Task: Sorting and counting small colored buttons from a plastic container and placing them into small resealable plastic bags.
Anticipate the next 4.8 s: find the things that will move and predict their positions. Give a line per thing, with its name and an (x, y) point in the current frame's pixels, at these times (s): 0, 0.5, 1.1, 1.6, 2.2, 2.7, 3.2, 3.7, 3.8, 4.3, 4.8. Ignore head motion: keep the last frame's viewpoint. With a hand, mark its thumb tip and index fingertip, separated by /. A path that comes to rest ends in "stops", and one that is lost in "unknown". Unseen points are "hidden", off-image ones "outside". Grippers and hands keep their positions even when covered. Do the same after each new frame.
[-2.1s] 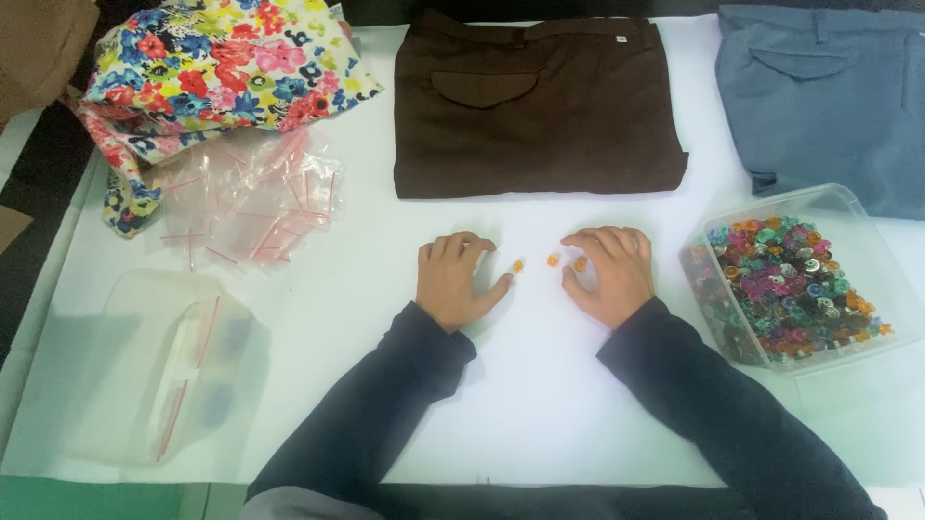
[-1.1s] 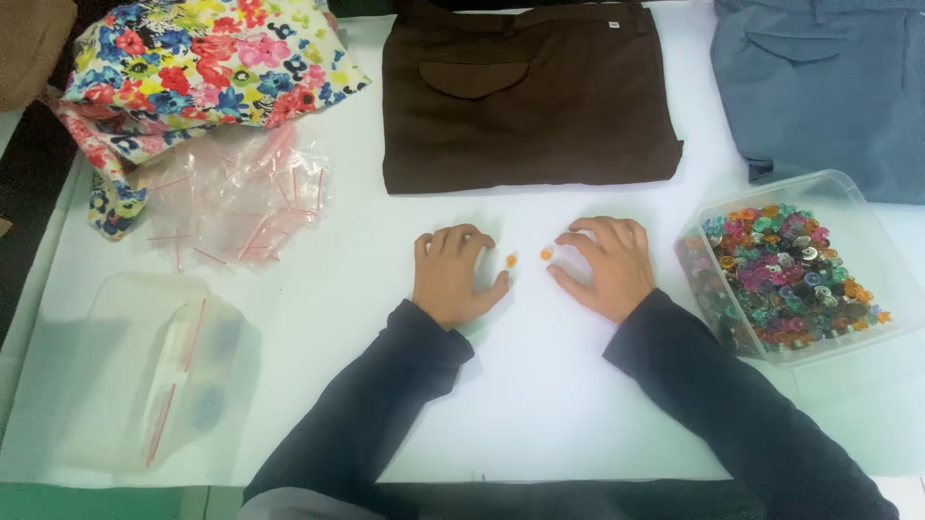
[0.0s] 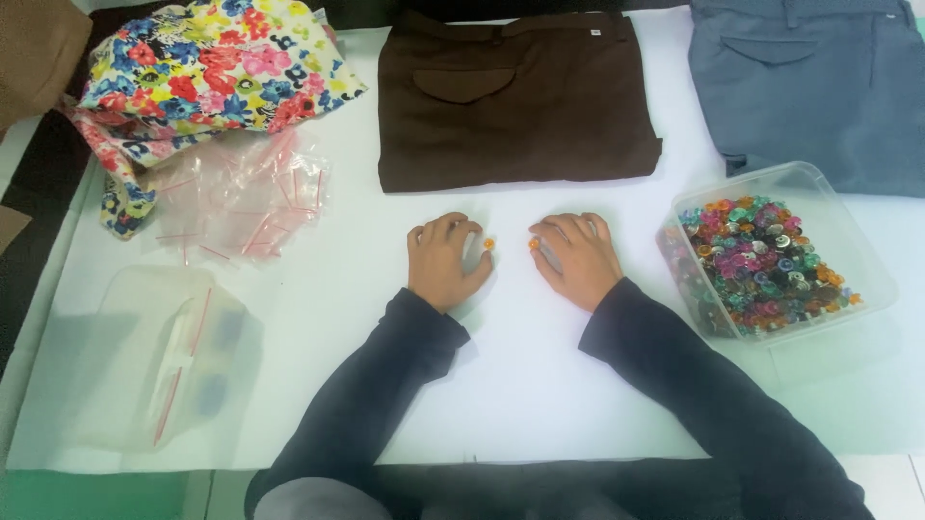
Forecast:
small orange button: hidden hidden hidden hidden hidden hidden hidden hidden hidden (760, 216) (599, 252)
left hand: (487, 256)/(476, 235) (507, 312)/(506, 300) (683, 297)/(695, 277) (685, 253)/(693, 223) (710, 236)/(701, 231) (728, 241)/(744, 207) (757, 233)/(746, 229) (751, 221)/(739, 221) (754, 223)/(741, 221) (761, 221)/(752, 215) (595, 256)/(593, 251)
right hand: (533, 251)/(533, 233) (538, 324)/(531, 304) (728, 290)/(715, 271) (714, 245)/(710, 207) (739, 223)/(730, 214) (769, 216)/(751, 213) (769, 225)/(752, 220) (785, 223)/(780, 197) (776, 225)/(774, 198) (757, 223)/(761, 208) (606, 258)/(608, 243)

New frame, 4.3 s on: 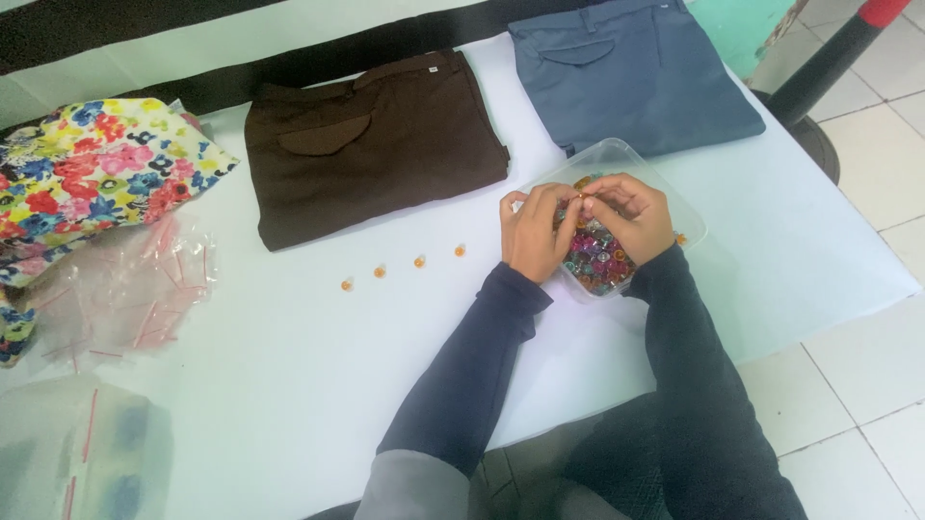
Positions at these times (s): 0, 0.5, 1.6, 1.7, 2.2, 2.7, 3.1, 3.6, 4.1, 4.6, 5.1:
small orange button: (581, 195) (465, 259) (467, 276) stops
left hand: (582, 199)/(576, 196) (466, 263)/(464, 259) (452, 298)/(449, 287) (452, 297)/(449, 287) (451, 300)/(449, 290) (487, 302)/(489, 277) (582, 244)/(580, 193) (567, 234)/(562, 226) (576, 217)/(565, 213) (587, 220)/(583, 203) (584, 213)/(581, 203)
right hand: (581, 201)/(580, 188) (469, 262)/(465, 249) (477, 288)/(468, 277) (477, 285)/(468, 274) (483, 288)/(467, 273) (514, 298)/(493, 282) (586, 234)/(583, 203) (589, 215)/(576, 205) (592, 199)/(585, 194) (590, 204)/(593, 196) (584, 198)/(590, 196)

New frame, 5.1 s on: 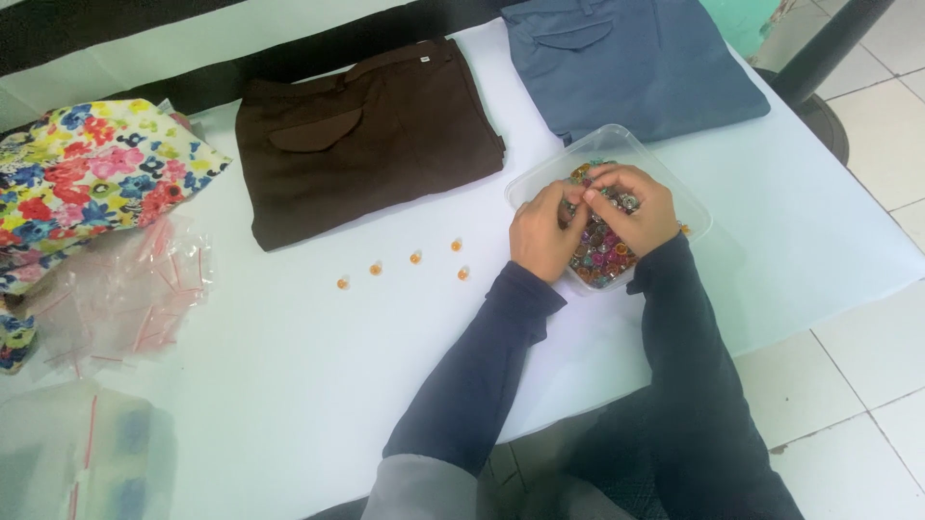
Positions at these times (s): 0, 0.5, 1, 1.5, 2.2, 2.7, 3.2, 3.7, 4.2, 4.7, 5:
small orange button: (585, 189) (549, 210) (404, 281) (429, 298) stops
left hand: (583, 207)/(580, 197) (550, 216)/(551, 202) (405, 286)/(407, 274) (430, 302)/(435, 290) (441, 301)/(436, 281) (418, 265)/(409, 261) (421, 264)/(409, 253) (440, 299)/(434, 296) (438, 299)/(437, 292) (510, 287)/(507, 253) (591, 244)/(594, 227)
right hand: (584, 192)/(590, 189) (551, 205)/(556, 204) (450, 264)/(451, 252) (464, 281)/(460, 273) (473, 279)/(466, 273) (456, 250)/(462, 239) (456, 252)/(452, 240) (465, 288)/(459, 284) (467, 286)/(459, 271) (538, 273)/(533, 253) (595, 234)/(586, 181)

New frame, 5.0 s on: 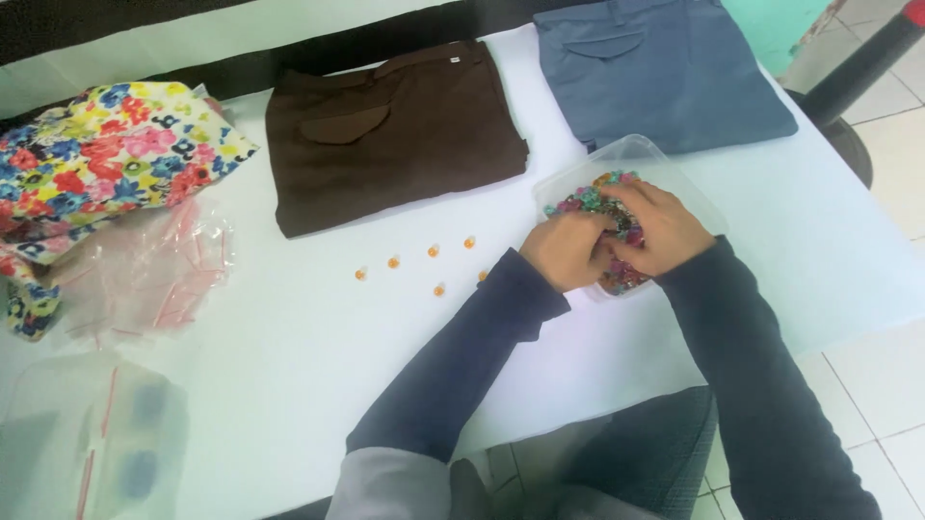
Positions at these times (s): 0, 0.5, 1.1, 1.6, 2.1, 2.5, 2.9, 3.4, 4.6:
small orange button: hidden hidden hidden hidden hidden hidden hidden (599, 196) (414, 303)
left hand: (603, 251)/(607, 234) (597, 244)/(591, 200) (596, 238)/(582, 222) (599, 200)/(589, 194) (592, 203)/(603, 186) (601, 203)/(603, 183) (591, 204)/(601, 176) (590, 219)/(600, 180) (410, 307)/(416, 302)
right hand: (608, 240)/(602, 187) (599, 246)/(595, 190) (613, 235)/(604, 209) (622, 199)/(618, 184) (635, 193)/(620, 180) (631, 190)/(621, 183) (612, 198)/(609, 179) (592, 205)/(598, 192) (447, 309)/(446, 289)

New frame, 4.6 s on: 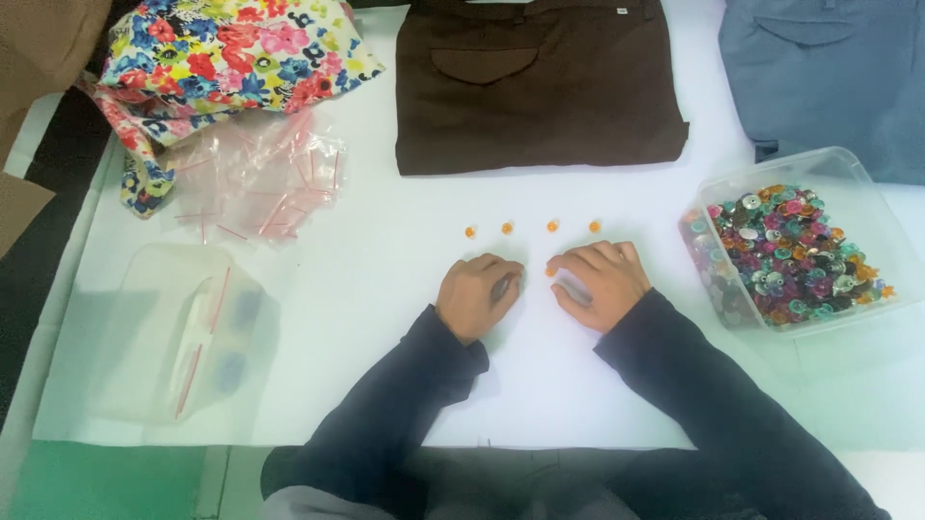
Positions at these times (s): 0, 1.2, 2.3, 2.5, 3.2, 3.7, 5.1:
left hand: (515, 278)/(520, 274) (507, 281)/(509, 268) (510, 299)/(494, 271) (497, 307)/(477, 282) (665, 293)/(680, 273) (759, 265)/(755, 233) (775, 229)/(808, 183)
right hand: (553, 290)/(555, 268) (557, 285)/(560, 272) (562, 290)/(566, 257) (586, 297)/(606, 250) (673, 297)/(689, 273) (758, 282)/(773, 228) (806, 226)/(813, 192)

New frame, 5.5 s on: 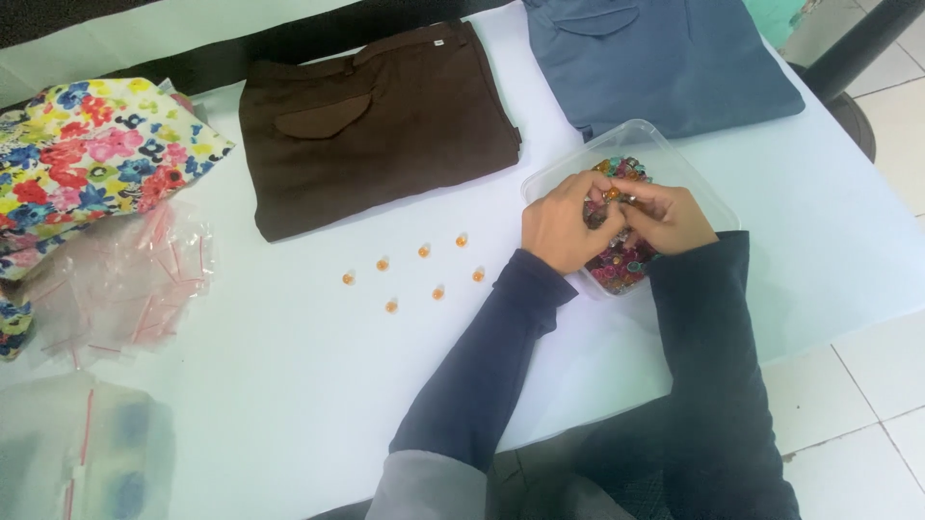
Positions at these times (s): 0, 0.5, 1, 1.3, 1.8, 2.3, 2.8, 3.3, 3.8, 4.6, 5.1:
small orange button: (613, 194) (606, 187) (599, 189) (553, 213) (405, 288) hidden hidden hidden (357, 321) stops
left hand: (614, 205)/(606, 192) (606, 198)/(604, 185) (601, 198)/(603, 180) (558, 219)/(555, 210) (402, 295)/(403, 292) (355, 337)/(350, 327) (359, 335)/(355, 325) (357, 334)/(352, 311) (357, 331)/(352, 313) (363, 335)/(351, 312) (358, 332)/(350, 323)
right hand: (618, 209)/(606, 179) (628, 194)/(622, 168) (609, 189)/(604, 183) (560, 213)/(555, 207) (418, 291)/(413, 286) (389, 332)/(387, 307) (392, 324)/(392, 309) (394, 324)/(392, 293) (399, 321)/(403, 305) (415, 315)/(416, 275) (442, 302)/(446, 290)

